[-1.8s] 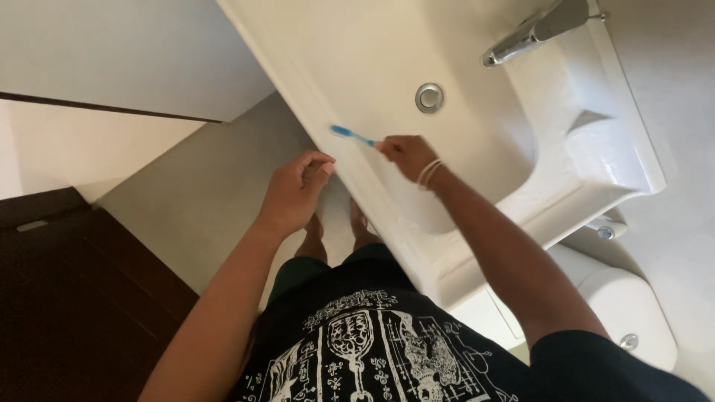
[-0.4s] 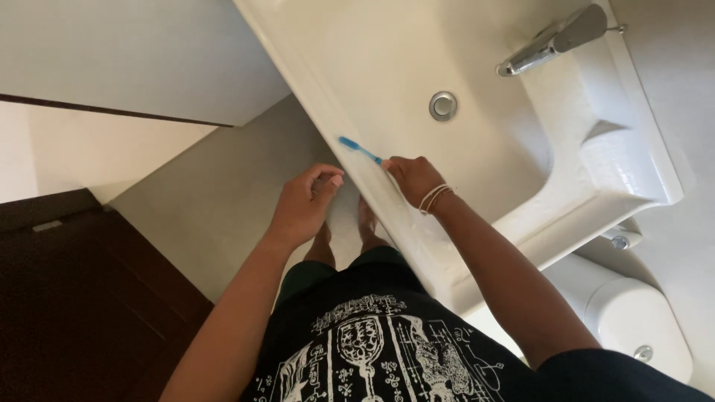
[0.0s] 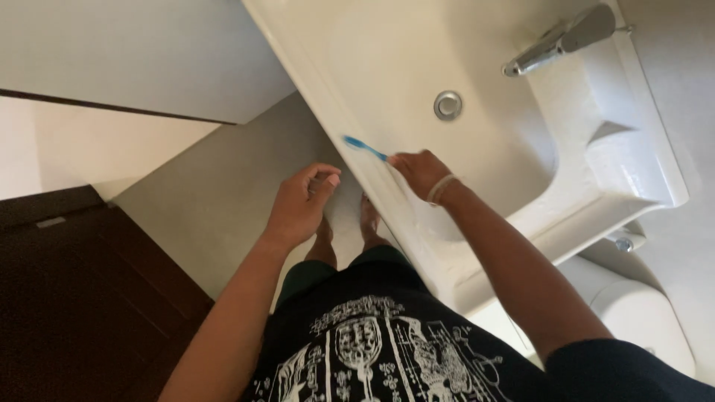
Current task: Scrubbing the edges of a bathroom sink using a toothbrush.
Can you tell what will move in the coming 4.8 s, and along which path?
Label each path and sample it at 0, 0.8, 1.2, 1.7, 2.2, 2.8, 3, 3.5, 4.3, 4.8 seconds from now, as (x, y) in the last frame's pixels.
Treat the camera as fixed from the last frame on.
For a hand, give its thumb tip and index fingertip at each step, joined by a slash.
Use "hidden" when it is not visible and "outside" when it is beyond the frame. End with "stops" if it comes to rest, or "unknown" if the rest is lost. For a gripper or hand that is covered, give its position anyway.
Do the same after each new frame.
blue toothbrush: (380, 155) (405, 181) (359, 109) (353, 102) (349, 82) (350, 97) (401, 175) (366, 121) (345, 94) (369, 133)
left hand: (337, 181)/(338, 178) (316, 175)/(319, 172) (299, 180)/(303, 177) (305, 145)/(307, 142) (307, 127)/(309, 128) (303, 122)/(305, 125) (304, 127)/(308, 130) (321, 155)/(317, 158) (316, 148)/(312, 152) (312, 149)/(310, 152)
right hand: (391, 158)/(394, 168) (415, 176)/(418, 182) (371, 116)/(377, 124) (370, 106)/(372, 109) (362, 88)/(371, 101) (360, 91)/(370, 116) (412, 174)/(419, 189) (384, 125)/(397, 155) (355, 96)/(380, 124) (380, 135)/(399, 159)

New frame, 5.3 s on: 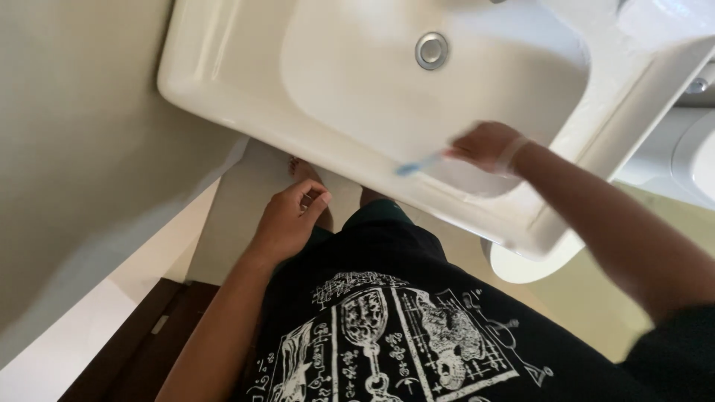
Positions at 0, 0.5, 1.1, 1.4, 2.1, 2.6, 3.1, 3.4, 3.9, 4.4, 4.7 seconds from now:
blue toothbrush: (432, 159) (396, 147) (395, 145) (355, 134) (303, 101) (291, 95) (307, 114) (304, 100) (316, 122) (333, 128) (343, 136)
left hand: (329, 196)/(326, 195) (329, 198)/(324, 198) (328, 205)/(323, 203) (339, 207)/(333, 205) (333, 203)/(326, 202) (321, 201)/(317, 202) (316, 201)/(314, 202) (314, 202)/(311, 203) stops
right hand: (437, 153)/(455, 155) (400, 141)/(424, 150) (396, 139)/(422, 151) (377, 134)/(405, 147) (318, 102)/(359, 110) (306, 92)/(351, 115) (330, 108)/(345, 109) (315, 98)/(353, 113) (332, 120)/(348, 127) (355, 146)/(358, 142) (367, 162)/(351, 146)

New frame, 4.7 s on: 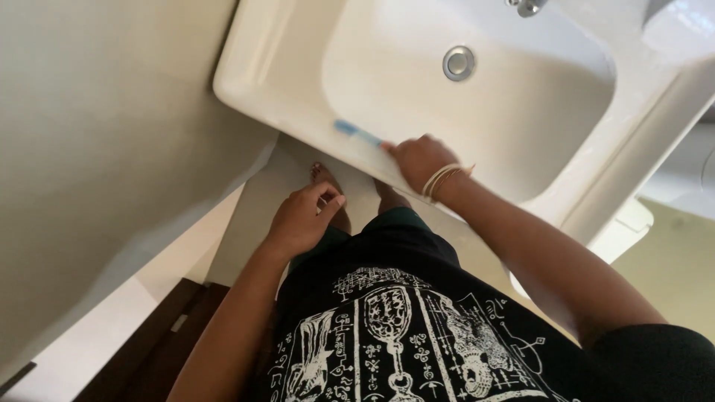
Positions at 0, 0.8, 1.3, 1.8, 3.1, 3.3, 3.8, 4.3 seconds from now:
blue toothbrush: (373, 141) (368, 152) (397, 153) (396, 161) (439, 179) (446, 186) (465, 204) (479, 218)
left hand: (343, 200)/(338, 201) (342, 200)/(336, 199) (349, 203)/(343, 201) (360, 206)/(352, 204) (375, 205)/(367, 202) (380, 207)/(373, 205) (393, 213)/(384, 211) (416, 220)/(405, 216)
right hand: (395, 166)/(380, 151) (388, 165)/(395, 169) (407, 176)/(406, 169) (406, 182)/(408, 180) (444, 190)/(460, 210) (456, 197)/(473, 219) (472, 214)/(483, 230) (487, 226)/(499, 251)

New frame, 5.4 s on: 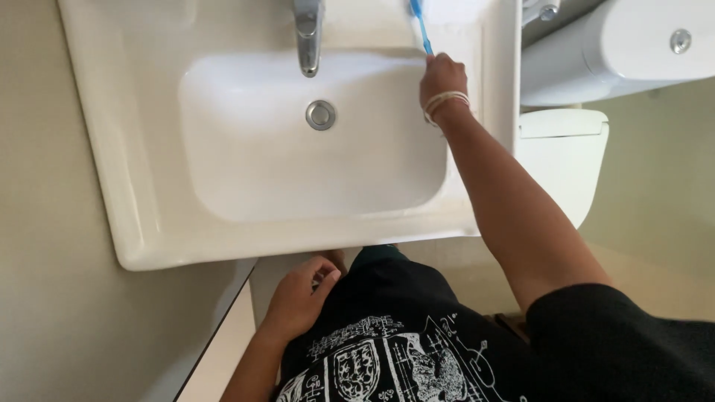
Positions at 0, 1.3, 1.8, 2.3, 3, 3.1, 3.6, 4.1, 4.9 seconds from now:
blue toothbrush: (426, 39) (221, 202) (219, 212) (206, 218) (220, 190) (227, 204) (235, 206) (199, 201) (225, 213)
left hand: (337, 275)/(335, 275) (279, 293)/(283, 293) (277, 289)/(281, 290) (265, 284)/(269, 284) (260, 285)/(263, 285) (261, 284)/(264, 284) (259, 281)/(262, 283) (258, 279)/(260, 275) (256, 278)/(259, 276)
right hand: (429, 58)/(431, 73) (239, 190)/(241, 187) (234, 197)/(241, 192) (230, 204)/(229, 200) (243, 195)/(247, 189) (246, 193)/(254, 189) (251, 197)/(256, 189) (217, 187)/(225, 182) (244, 195)/(245, 192)

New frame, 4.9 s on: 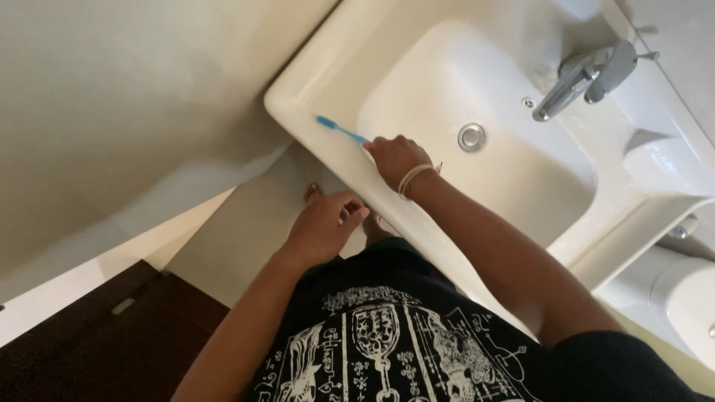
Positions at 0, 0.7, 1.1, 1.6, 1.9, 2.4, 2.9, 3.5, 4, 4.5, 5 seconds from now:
blue toothbrush: (354, 136) (383, 90) (339, 126) (360, 100) (358, 105) (391, 99) (399, 102) (370, 89) (381, 80) (386, 87) (397, 93)
left hand: (366, 214)/(360, 212) (361, 207)/(357, 205) (360, 206)/(355, 206) (360, 205)/(356, 203) (360, 206)/(356, 205) (360, 205)/(356, 202) (364, 204)/(359, 202) (365, 200)/(358, 199) (364, 199)/(358, 199) (370, 196)/(364, 195) (375, 190)/(370, 190)
right hand: (385, 140)/(382, 137) (394, 125)/(391, 119) (370, 129)/(368, 126) (360, 133)/(368, 136) (377, 129)/(379, 129) (395, 123)/(400, 129) (402, 129)/(402, 129) (383, 106)/(390, 110) (391, 100)/(400, 110) (407, 92)/(415, 102) (415, 100)/(424, 115)

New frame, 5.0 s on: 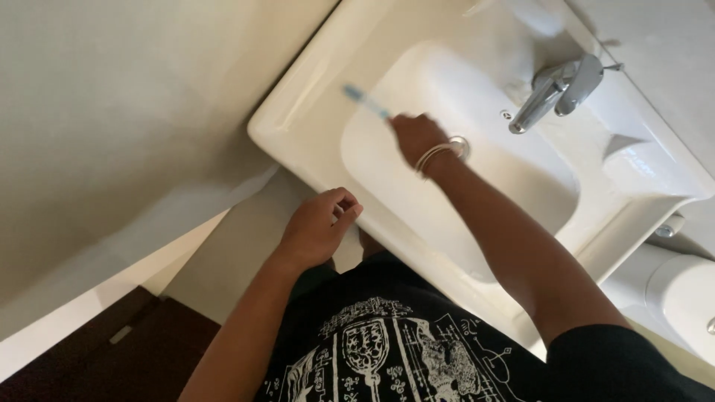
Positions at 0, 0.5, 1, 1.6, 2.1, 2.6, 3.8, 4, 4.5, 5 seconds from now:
blue toothbrush: (379, 111) (401, 58) (422, 64) (393, 69) (379, 90) (349, 163) (394, 193) (373, 194) (363, 178) (343, 159)
left hand: (360, 209)/(355, 209) (361, 205)/(355, 206) (362, 206)/(356, 206) (364, 203)/(358, 203) (359, 207)/(353, 207) (339, 222)/(335, 220) (329, 228)/(324, 229) (331, 228)/(326, 229) (331, 224)/(326, 224) (350, 216)/(346, 216)
right hand: (397, 117)/(407, 130) (401, 81)/(409, 90) (419, 93)/(425, 97) (399, 91)/(406, 95) (387, 124)/(382, 115) (364, 178)/(362, 180) (401, 193)/(409, 198) (389, 194)/(399, 197) (374, 174)/(387, 181) (358, 178)/(366, 186)

